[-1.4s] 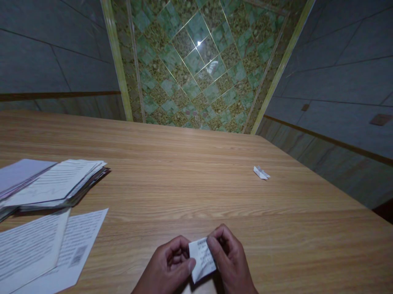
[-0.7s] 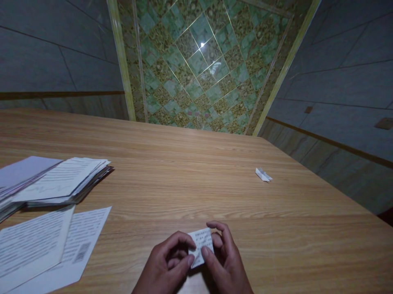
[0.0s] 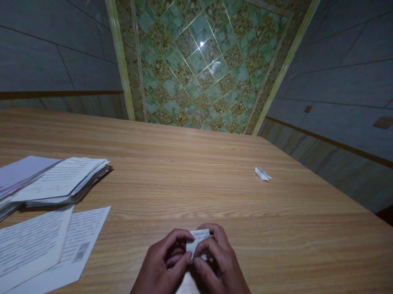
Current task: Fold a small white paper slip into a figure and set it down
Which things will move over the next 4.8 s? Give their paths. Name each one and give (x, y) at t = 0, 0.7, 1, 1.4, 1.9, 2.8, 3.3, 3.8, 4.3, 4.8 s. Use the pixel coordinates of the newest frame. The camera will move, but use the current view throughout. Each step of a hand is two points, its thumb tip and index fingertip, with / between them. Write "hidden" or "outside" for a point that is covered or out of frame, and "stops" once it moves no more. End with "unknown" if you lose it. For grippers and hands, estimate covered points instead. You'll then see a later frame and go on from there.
small white folded paper slip: (198, 243) (199, 247) (204, 245) (201, 256) (198, 253) (191, 258) (189, 259) stops
left hand: (197, 253)/(195, 244) (190, 256)/(190, 226) (195, 257)/(195, 253) (187, 257)/(195, 260) (189, 255)/(188, 265) (188, 273)/(185, 279) (180, 259)/(179, 269) (177, 251)/(180, 255) (181, 253)/(176, 258) (179, 254)/(187, 250)
right hand: (196, 258)/(193, 262) (195, 255)/(203, 220) (197, 254)/(200, 229) (202, 250)/(198, 257) (200, 252)/(197, 257) (190, 267)/(190, 272) (190, 272)/(188, 272) (196, 257)/(197, 261) (198, 253)/(199, 256) (204, 253)/(203, 252)

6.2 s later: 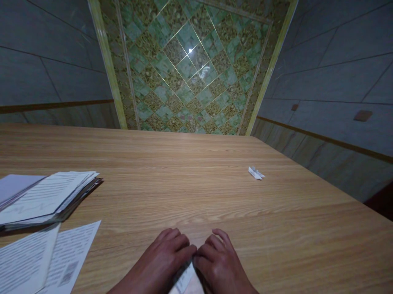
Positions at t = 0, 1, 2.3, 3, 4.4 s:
small white folded paper slip: (186, 276) (190, 268) (191, 264) stops
left hand: (189, 254)/(196, 265) (187, 261)/(188, 266) (181, 269)/(181, 277) (179, 264)/(179, 272) (185, 264)/(188, 273)
right hand: (196, 262)/(195, 269) (197, 257)/(197, 267) (202, 265)/(203, 270) (201, 260)/(202, 266) (191, 266)/(189, 265)

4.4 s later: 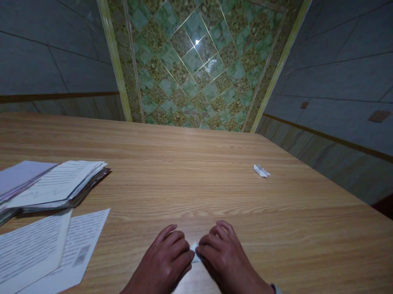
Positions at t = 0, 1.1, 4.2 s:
left hand: (190, 254)/(193, 262) (194, 259)/(186, 273) (193, 263)/(196, 254)
right hand: (195, 257)/(194, 255) (192, 263)/(196, 265) (203, 256)/(192, 250)

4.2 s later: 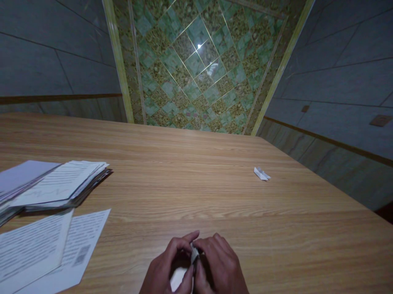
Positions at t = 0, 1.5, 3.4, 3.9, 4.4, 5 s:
small white folded paper slip: (194, 254) (191, 254) (200, 265) (198, 258) (194, 258) (195, 259)
left hand: (192, 266)/(194, 257) (194, 256)/(187, 251) unknown
right hand: (202, 259)/(190, 253) (201, 252)/(198, 246) (200, 249)/(204, 260) (201, 249)/(202, 262) (195, 254)/(199, 260) (193, 257)/(197, 266)

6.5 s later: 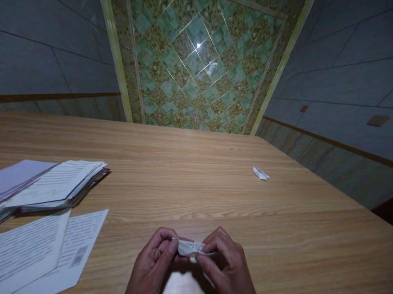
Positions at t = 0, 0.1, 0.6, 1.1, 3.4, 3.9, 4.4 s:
small white folded paper slip: (191, 248) (192, 248) (192, 251) (192, 255) hidden (258, 172) (258, 172)
left hand: (177, 237)/(177, 246) (177, 237)/(179, 245) (192, 253)/(180, 247) (191, 253)/(179, 251) unknown
right hand: (199, 253)/(204, 262) (199, 252)/(203, 261) (199, 256)/(202, 263) (196, 262)/(197, 261) unknown

